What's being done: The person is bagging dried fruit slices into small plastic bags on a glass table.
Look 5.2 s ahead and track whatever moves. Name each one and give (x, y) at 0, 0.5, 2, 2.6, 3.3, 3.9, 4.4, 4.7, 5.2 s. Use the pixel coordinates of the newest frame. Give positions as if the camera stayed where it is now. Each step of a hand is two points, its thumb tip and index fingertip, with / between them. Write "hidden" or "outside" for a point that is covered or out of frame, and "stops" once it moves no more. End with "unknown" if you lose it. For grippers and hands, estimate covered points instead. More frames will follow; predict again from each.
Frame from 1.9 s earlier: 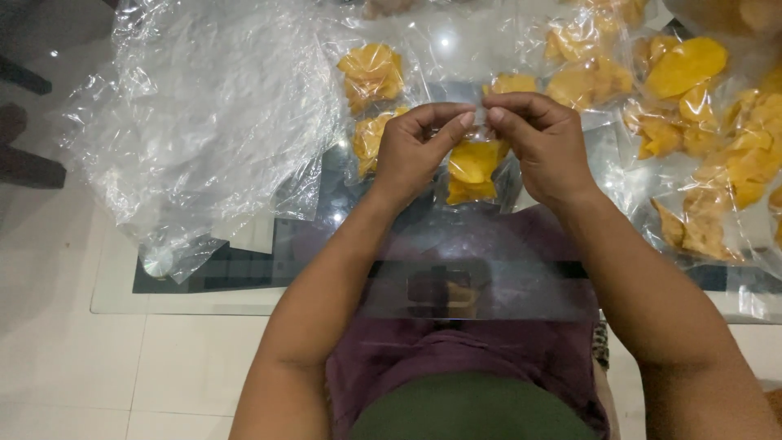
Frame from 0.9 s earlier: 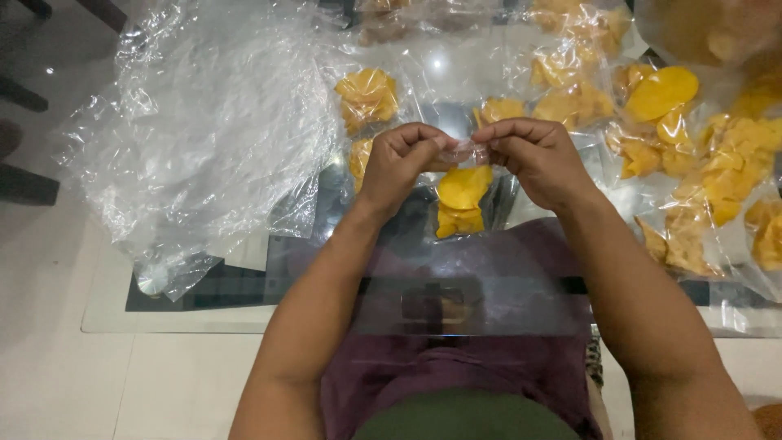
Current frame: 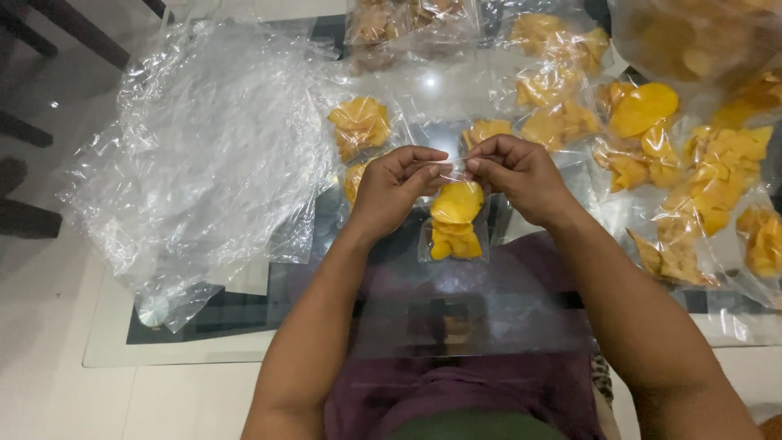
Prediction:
small clear bag of dried mango slices: (456, 215) (468, 214) (451, 188) (442, 124) (561, 92) (470, 137) (405, 118) (390, 112) (363, 125)
large clear plastic bag: (458, 134) (458, 134) (458, 134) (458, 134) (458, 134) (480, 169) (471, 176) (468, 169) (474, 167)
left hand: (436, 169)/(446, 154) (431, 170)/(443, 153) (442, 164)/(439, 156) (483, 186)/(484, 173) (398, 160)/(355, 109) (414, 161)/(373, 112) (428, 179)/(376, 104) (430, 181)/(378, 102) (429, 180)/(389, 107)
right hand: (471, 163)/(470, 155) (483, 165)/(475, 149) (476, 160)/(483, 126) (488, 143)/(488, 158) (600, 101)/(603, 104) (525, 133)/(516, 126) (461, 134)/(447, 122) (432, 144)/(412, 104) (420, 141)/(423, 134)

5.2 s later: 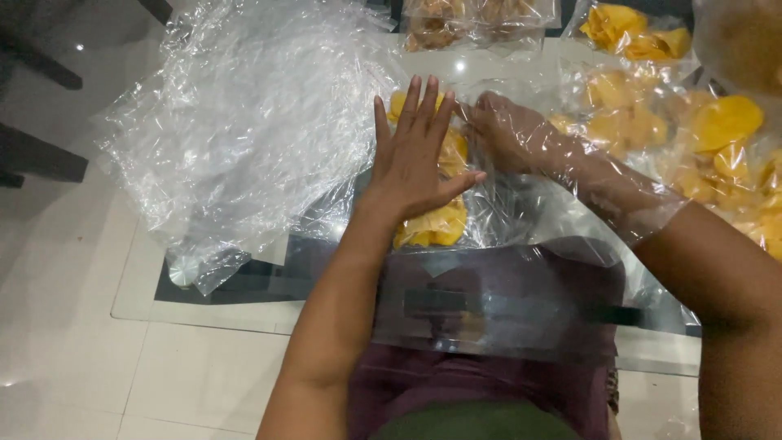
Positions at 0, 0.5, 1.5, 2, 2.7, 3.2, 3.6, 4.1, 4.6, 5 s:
small clear bag of dried mango slices: (413, 105) (423, 75) stops
small clear bag of round dried mango slices: (726, 130) (726, 130) outside (562, 175) (530, 191) (530, 219) (535, 223) (534, 221) (529, 219) (524, 209)
large clear plastic bag: (532, 165) (528, 147) (527, 126) stops
left hand: (483, 173)/(451, 90) (470, 151)/(431, 77) (503, 175)/(481, 100) (540, 188)/(562, 174) (533, 175)/(523, 161) (520, 160)/(525, 144) (516, 167)/(528, 152) (496, 163)/(519, 149) (504, 165)/(513, 153) (516, 164)/(513, 137)
right hand: (470, 129)/(473, 122) (634, 80)/(657, 42) outside (572, 118)/(597, 77) (544, 166)/(553, 141) (544, 159)/(544, 145) (548, 159)/(545, 147) (553, 162)/(546, 145) (560, 171)/(541, 149) (547, 164)/(539, 144)

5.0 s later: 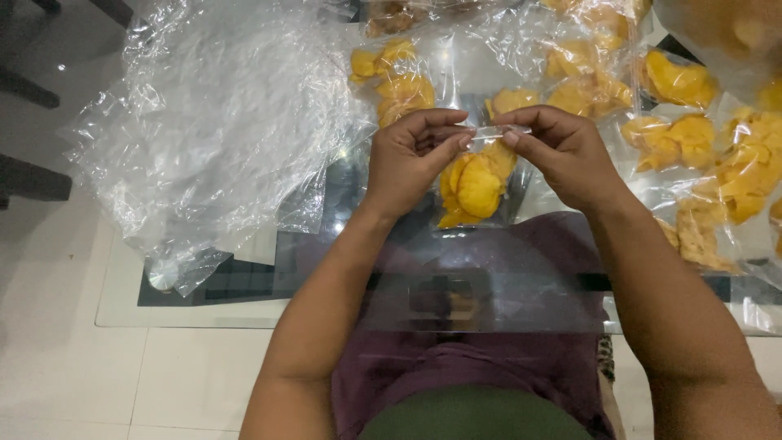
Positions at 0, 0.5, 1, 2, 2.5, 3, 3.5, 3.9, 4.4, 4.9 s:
small clear bag of round dried mango slices: (478, 181) (475, 179) (473, 170) (603, 34) (622, 56) (631, 64) (743, 61) (746, 47) (617, 84) (510, 145)
large clear plastic bag: (486, 100) (486, 100) (486, 100) (486, 100) (486, 100) (486, 100) (486, 100) (492, 105) (497, 112) (496, 134)
left hand: (471, 138)/(466, 112) (462, 138)/(465, 123) (469, 142)/(466, 128) (501, 154)/(501, 122) (472, 146)/(454, 110) (476, 148)/(459, 115) (612, 102)/(595, 70) (605, 79)/(608, 69) (627, 112)/(630, 101) (465, 127)/(449, 71)
right hand: (505, 137)/(496, 118) (506, 138)/(502, 122) (514, 132)/(499, 127) (642, 47)/(633, 57) (657, 61)/(647, 62) (656, 62)/(634, 56) (739, 54)/(701, 43) (767, 16)/(745, 5) (628, 94)/(630, 116) (544, 135)/(538, 90)

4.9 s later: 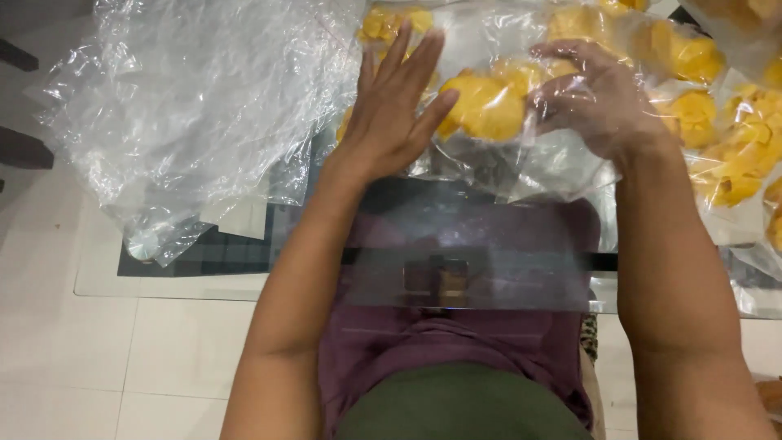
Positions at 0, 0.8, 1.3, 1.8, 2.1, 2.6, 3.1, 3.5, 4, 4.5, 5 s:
small clear bag of round dried mango slices: (491, 103) (447, 154) (450, 143) (428, 148) stops
small clear bag of stacked dried mango slices: hidden hidden hidden hidden hidden hidden hidden hidden hidden (504, 163) (480, 165)
large clear plastic bag: (489, 104) (478, 115) (474, 112) (473, 106) (473, 107) (474, 88) (475, 77) (477, 77) (478, 95) (472, 92) (472, 92)
small clear bag of dried mango pieces: (510, 84) (510, 84) (510, 84) (510, 84) (510, 84) (510, 84) (515, 89) (563, 87) (576, 80) stops
left hand: (453, 92)/(440, 32) (463, 127)/(445, 58) (486, 152)/(473, 90) (518, 201)/(503, 106) (509, 199)/(527, 158) (465, 125)/(484, 91) (445, 116)/(465, 78) (455, 122)/(473, 84) (519, 204)/(528, 130) (476, 134)/(474, 76) (455, 104)/(457, 104)
right hand: (537, 105)/(534, 55) (490, 139)/(478, 121) (493, 133)/(475, 101) (628, 40)/(671, 11) (604, 52)/(652, 23) (662, 20)/(636, 7) (524, 146)/(520, 85) (608, 74)/(608, 59) unknown

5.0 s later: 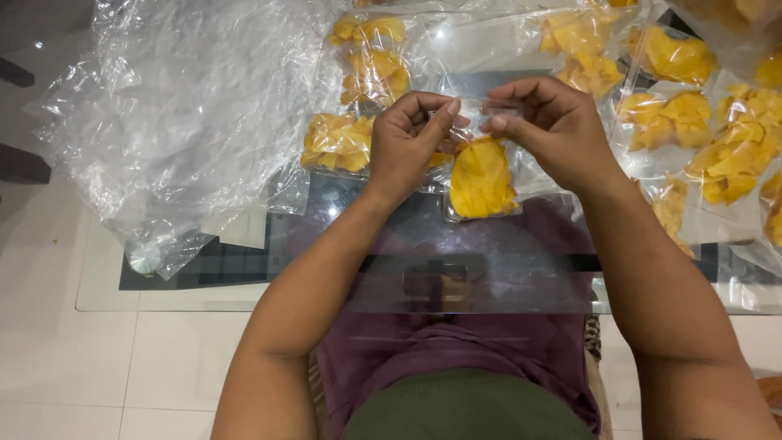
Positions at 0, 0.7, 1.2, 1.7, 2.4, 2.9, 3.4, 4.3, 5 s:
small clear bag of stacked dried mango slices: (481, 167) (473, 177) (470, 180) (466, 177) (478, 169) (483, 168) (477, 166) (473, 155) (469, 145)
right hand: (494, 124)/(495, 98) (505, 113)/(496, 94) (506, 117)/(495, 106) (494, 125)/(490, 103) (504, 118)/(495, 102) (511, 109)/(506, 93) (513, 117)/(502, 102) (508, 112)/(497, 102) (516, 98)/(507, 83)

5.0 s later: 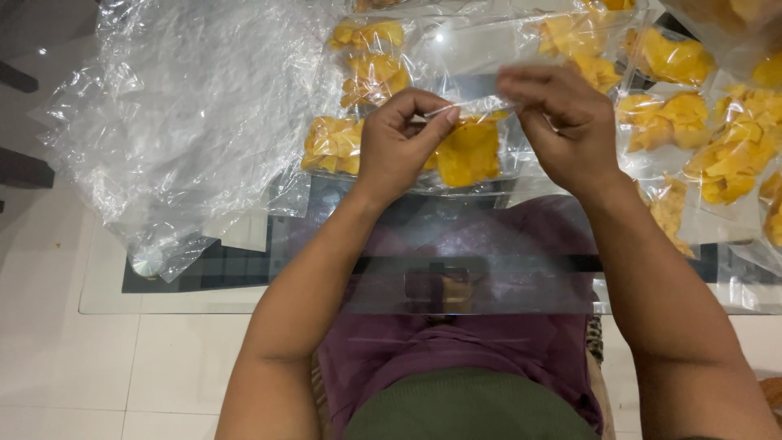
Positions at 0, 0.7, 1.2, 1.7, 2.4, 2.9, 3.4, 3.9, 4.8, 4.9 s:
small clear bag of stacked dried mango slices: (468, 148) (447, 116) (578, 74) (678, 42) (637, 62) (584, 71) (536, 91) (506, 83) (510, 121) (510, 118)
left hand: (453, 113)/(450, 113) (503, 152)/(510, 146) (445, 95)/(407, 43) (456, 112)/(438, 64) (460, 116)/(446, 70) (415, 95)/(382, 46) (405, 93)/(390, 55) (399, 85)/(384, 49) (518, 144)/(510, 103) (513, 132)/(514, 124)
right hand: (514, 101)/(505, 87) (491, 118)/(489, 127) unknown

